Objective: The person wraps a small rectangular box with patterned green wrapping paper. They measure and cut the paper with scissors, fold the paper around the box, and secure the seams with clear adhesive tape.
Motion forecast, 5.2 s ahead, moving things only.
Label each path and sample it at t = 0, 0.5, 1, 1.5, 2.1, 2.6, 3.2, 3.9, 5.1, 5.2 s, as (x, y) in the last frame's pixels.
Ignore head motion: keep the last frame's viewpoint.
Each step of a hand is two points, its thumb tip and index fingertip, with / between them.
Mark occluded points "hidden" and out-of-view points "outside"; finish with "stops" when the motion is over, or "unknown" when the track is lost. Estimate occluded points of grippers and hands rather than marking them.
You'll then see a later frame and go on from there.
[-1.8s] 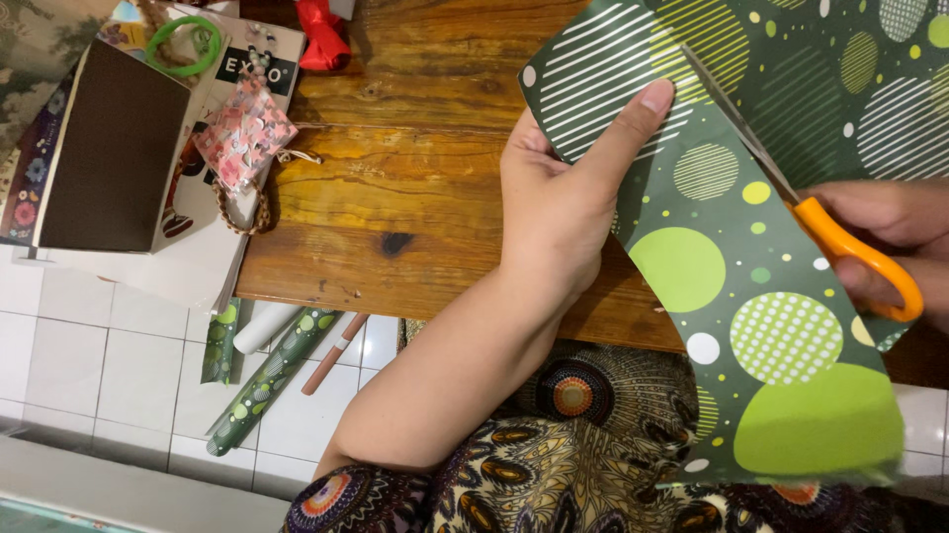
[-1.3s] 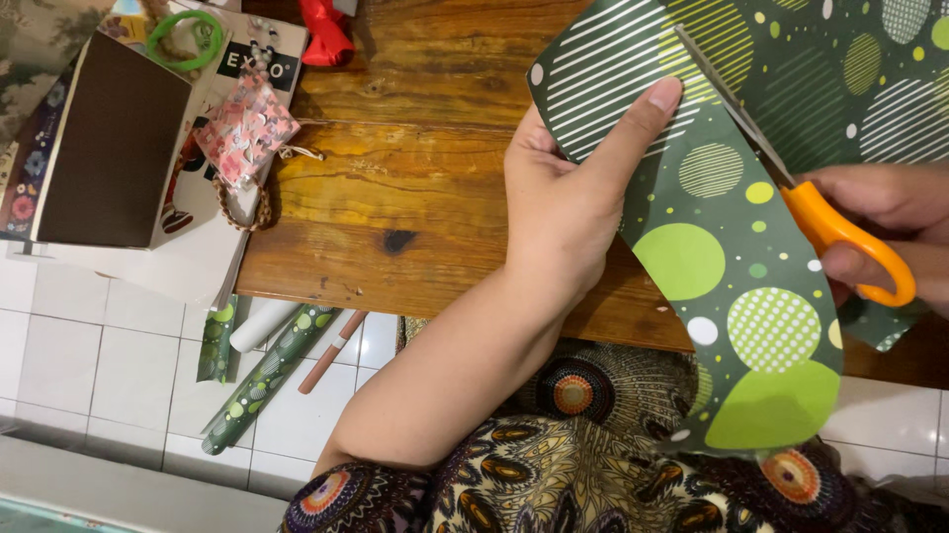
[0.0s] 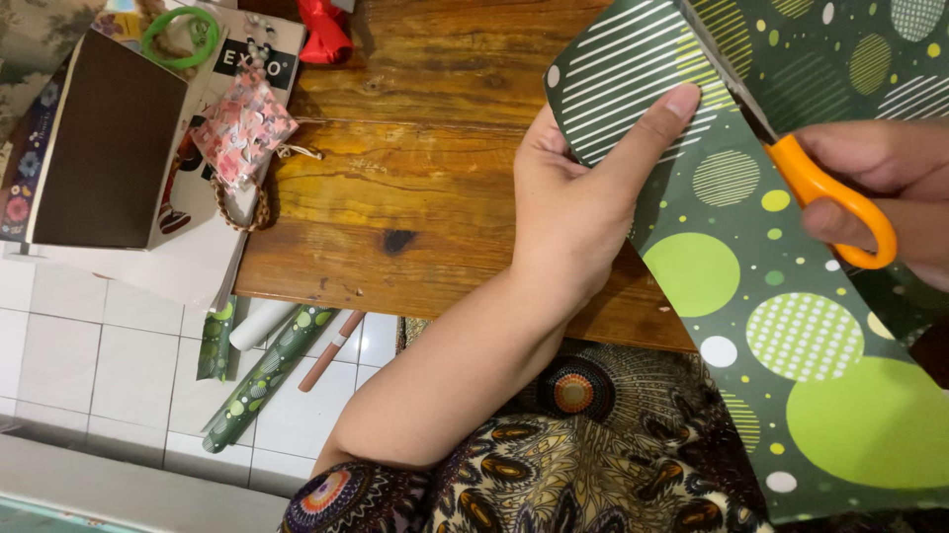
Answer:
orange-handled scissors: (783, 151) (777, 141) (777, 142) (878, 101) outside outside outside outside outside outside
green patterned wrapping paper sheet: (853, 74) (854, 68) (852, 64) (888, 73) (888, 73) (914, 73) hidden (643, 59) (641, 84) (640, 83)
narrow green wrapping paper strip: (741, 259) (742, 266) (741, 265) (680, 230) outside (298, 4) stops
left hand: (680, 108)/(671, 105) (684, 114)/(681, 106) (684, 110)/(676, 104) (538, 40)/(500, 19) outside (684, 32)/outside unknown
right hand: (813, 220)/(752, 185) (793, 204)/(731, 178) (788, 204)/(741, 183) (864, 140)/(779, 128) (818, 122)/(841, 70) (855, 110)/(855, 91) outside outside outside outside

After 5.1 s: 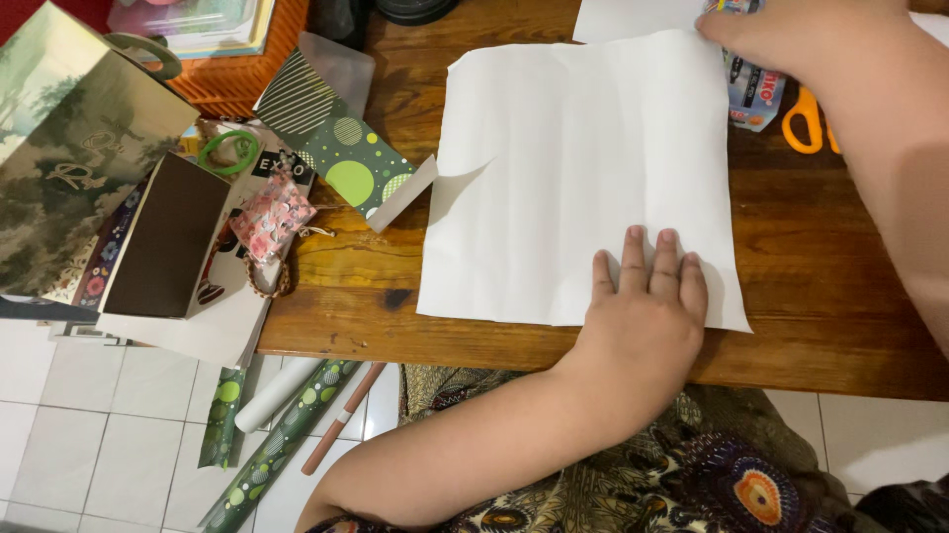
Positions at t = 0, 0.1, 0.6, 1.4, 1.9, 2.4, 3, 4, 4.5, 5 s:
green patterned wrapping paper sheet: (586, 185) (585, 184) (608, 178) (636, 237) (625, 210) (662, 247) (639, 256) (644, 249) (650, 223) (660, 220)
K-1 pen box: (753, 81) (752, 76) (830, 17) (635, 178) (652, 188) (652, 196) (639, 218) (637, 230) (702, 226) (672, 187)
left hand: (663, 326)/(682, 253) (663, 326)/(682, 253) (687, 326)/(712, 258) (730, 311)/(738, 257) (659, 344)/(683, 330) (489, 290)/(515, 297) (586, 390)/(629, 314) (598, 385)/(624, 343) (616, 239)/(634, 215) (641, 219)/(627, 198)
right hand: (710, 28)/(754, 7) (704, 28)/(748, 3) (694, 49)/(738, 1) (626, 229)/(602, 145) (696, 212)/(623, 141) (689, 253)/(641, 167) (677, 279)/(627, 209) (669, 292)/(626, 224) (691, 280)/(666, 240) (705, 231)/(710, 216)

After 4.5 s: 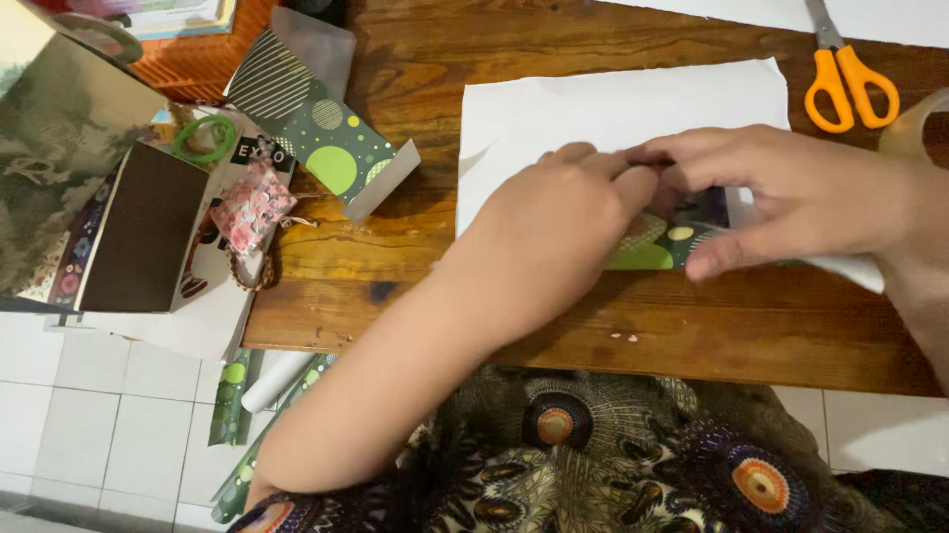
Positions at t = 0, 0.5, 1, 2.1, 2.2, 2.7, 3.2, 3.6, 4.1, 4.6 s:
green patterned wrapping paper sheet: (638, 207) (652, 201) (653, 193) (651, 199) (651, 200) (647, 203) (644, 200) (639, 198) (638, 199) (649, 202)
K-1 pen box: (697, 207) (667, 164) (661, 160) hidden hidden hidden hidden hidden hidden hidden
left hand: (605, 223)/(623, 197) (633, 200)/(619, 178) (628, 194)/(608, 169) (628, 194)/(609, 172) (630, 196)/(608, 172) (620, 183)/(620, 142) (558, 193)/(580, 165) (472, 136)/(488, 137) (607, 181)/(594, 168) (640, 307)/(657, 145)
right hand: (686, 264)/(660, 222) (704, 210)/(709, 193) (709, 180)/(709, 164) (695, 183)/(698, 165) (697, 182)/(695, 165) (696, 183)/(695, 167) (691, 184)/(693, 167) stops

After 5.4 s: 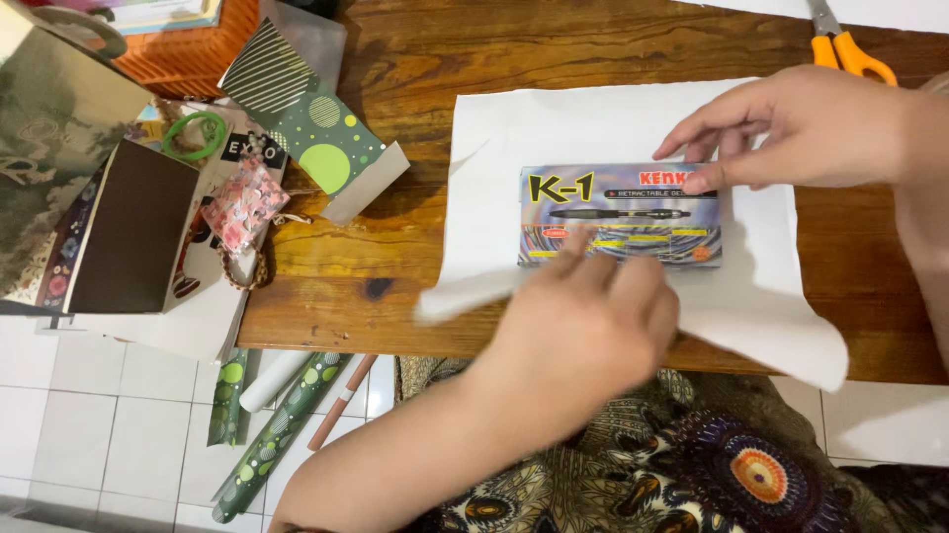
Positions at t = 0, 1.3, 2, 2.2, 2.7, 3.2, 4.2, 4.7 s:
green patterned wrapping paper sheet: (630, 148) (637, 195) (644, 192) (642, 192) (642, 193) (640, 195) (633, 193) (634, 189)
K-1 pen box: (620, 215) (644, 170) hidden hidden hidden hidden hidden hidden
left hand: (629, 323)/(632, 303) (576, 205)/(564, 174) (576, 203)/(559, 172) (577, 200)/(562, 171) (578, 192)/(568, 168) (580, 190)/(567, 168) (632, 248)/(598, 180) (641, 245)/(598, 183)
right hand: (698, 189)/(670, 159) (691, 165)/(670, 156) (692, 182)/(696, 161) (693, 180)/(696, 160) (697, 177)/(697, 162) (661, 178)/(659, 161) (648, 172)/(650, 156) (615, 114)/(614, 69)

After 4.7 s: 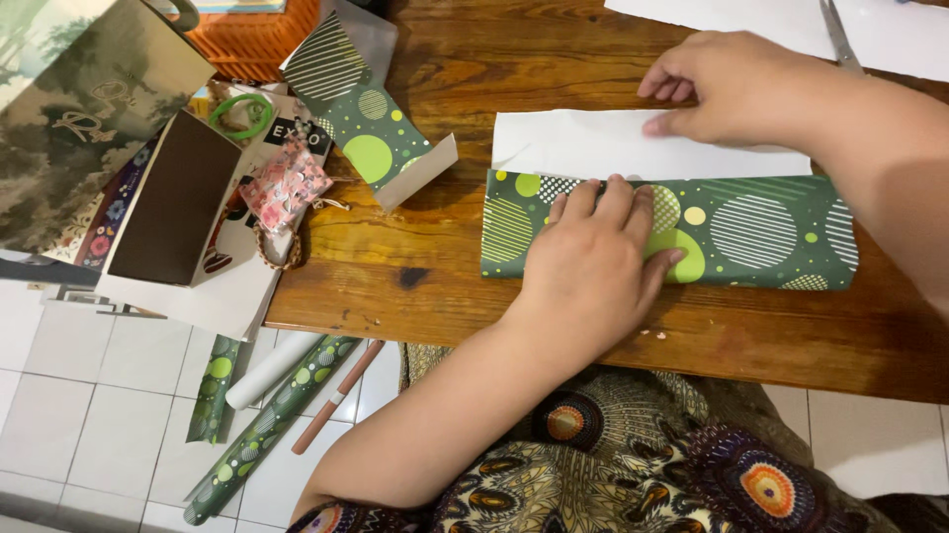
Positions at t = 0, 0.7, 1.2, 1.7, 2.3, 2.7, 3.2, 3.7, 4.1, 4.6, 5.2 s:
green patterned wrapping paper sheet: (667, 204) (666, 196) (667, 198) (658, 221) (658, 225) (661, 233) (663, 235) (658, 208) (657, 216) (653, 228) (651, 235)
left hand: (677, 254)/(640, 193) (676, 257)/(638, 190) (680, 263)/(631, 199) (610, 254)/(619, 221) (572, 186)/(598, 106) (566, 205)/(577, 209) (570, 216)/(592, 176) (593, 200)/(598, 160) (615, 182)/(606, 154) (596, 204)/(598, 111) (593, 189)/(616, 122)
right hand: (651, 134)/(652, 93) (644, 140)/(655, 91) (663, 128)/(676, 104) (681, 189)/(673, 186) (712, 190)/(704, 180) (714, 222)/(691, 198) (723, 216)/(696, 194) (668, 234)/(669, 161) (661, 241)/(673, 190) (683, 230)/(686, 227) (693, 230)/(674, 217)

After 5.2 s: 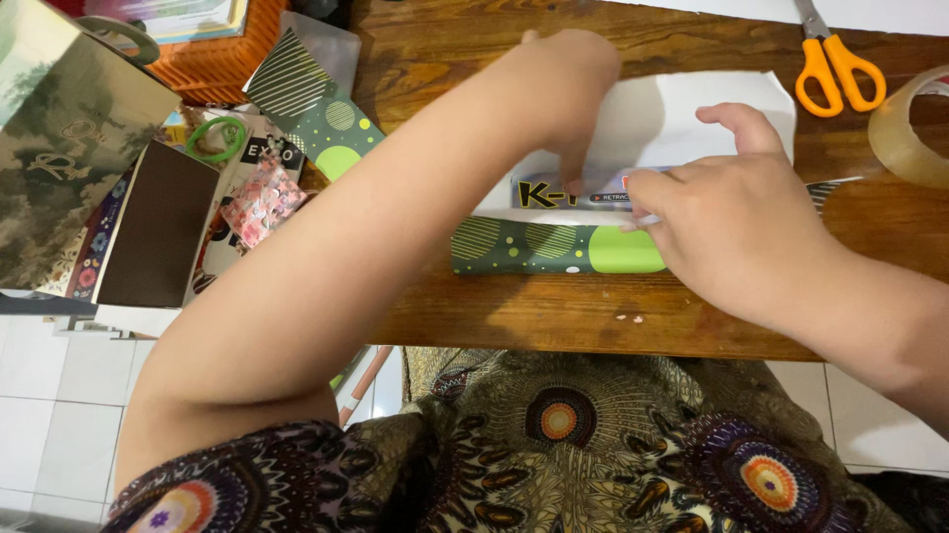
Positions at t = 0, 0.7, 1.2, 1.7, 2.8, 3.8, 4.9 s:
green patterned wrapping paper sheet: (623, 230) (628, 227) (638, 251) (645, 226) (641, 282) (625, 257) (627, 261)
K-1 pen box: (601, 192) (642, 201) (642, 201) (639, 254) (628, 241) (670, 236) (617, 259)
left hand: (564, 187)/(581, 117) (607, 147)/(623, 144) (602, 156)/(618, 157) (589, 225)/(575, 219) (469, 191)/(475, 172) (574, 241)/(579, 170) (557, 206)/(583, 147)
right hand: (662, 221)/(641, 210) (678, 197)/(685, 153) (694, 208)/(692, 168) (690, 239)/(688, 208) (679, 286)/(686, 230) (697, 270)/(682, 233) (674, 268)/(678, 223)

